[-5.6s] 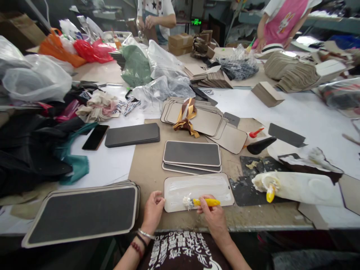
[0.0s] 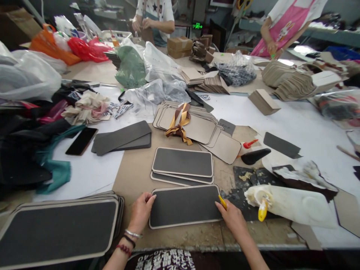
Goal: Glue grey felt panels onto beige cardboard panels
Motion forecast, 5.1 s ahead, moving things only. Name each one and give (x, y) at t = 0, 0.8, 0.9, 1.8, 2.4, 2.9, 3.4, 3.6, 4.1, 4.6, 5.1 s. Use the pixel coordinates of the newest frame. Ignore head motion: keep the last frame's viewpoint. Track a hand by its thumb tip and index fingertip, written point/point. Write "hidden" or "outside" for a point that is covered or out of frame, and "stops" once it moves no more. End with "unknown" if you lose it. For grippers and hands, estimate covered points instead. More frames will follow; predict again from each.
left hand: (155, 196)/(153, 202) (154, 195)/(153, 201) (154, 196)/(153, 201) (154, 205)/(150, 207) stops

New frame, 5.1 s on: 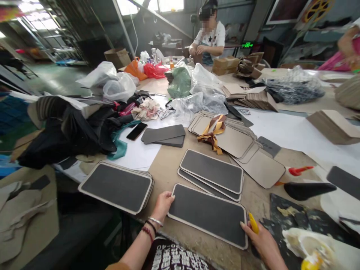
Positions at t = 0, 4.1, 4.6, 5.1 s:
grey felt panel: (208, 214) (213, 171) stops
beige cardboard panel: (208, 215) (213, 172) stops
left hand: (179, 196)/(177, 197) (171, 145)/(171, 141) (169, 137)/(168, 136) (205, 143)/(203, 148)

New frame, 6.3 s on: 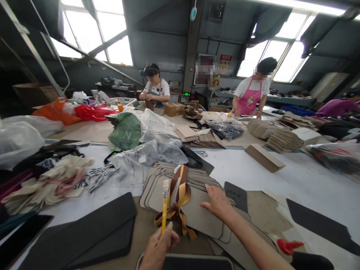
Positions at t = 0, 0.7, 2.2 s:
yellow-handled glue brush: (165, 208) (164, 211) outside
stack of beige cardboard panels: (194, 206) (221, 212) outside
left hand: (171, 221)/(171, 242) (170, 228)/(173, 222) unknown
right hand: (204, 201)/(206, 187) (222, 200)/(220, 192) outside

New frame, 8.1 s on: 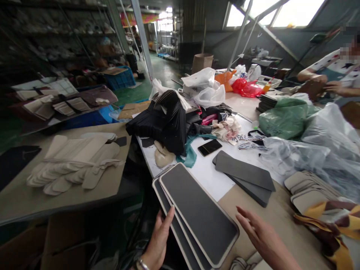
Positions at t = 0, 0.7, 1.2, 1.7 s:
grey felt panel: (198, 211) (193, 207) (190, 196) (190, 196)
beige cardboard panel: (198, 211) (193, 207) (190, 196) (190, 196)
small stack of felt-covered panels: (190, 221) (185, 219) (182, 209) (182, 209)
right hand: (240, 220)/(236, 213) (206, 197)/(209, 200) (227, 200)/(227, 198) (246, 244)/(239, 248)

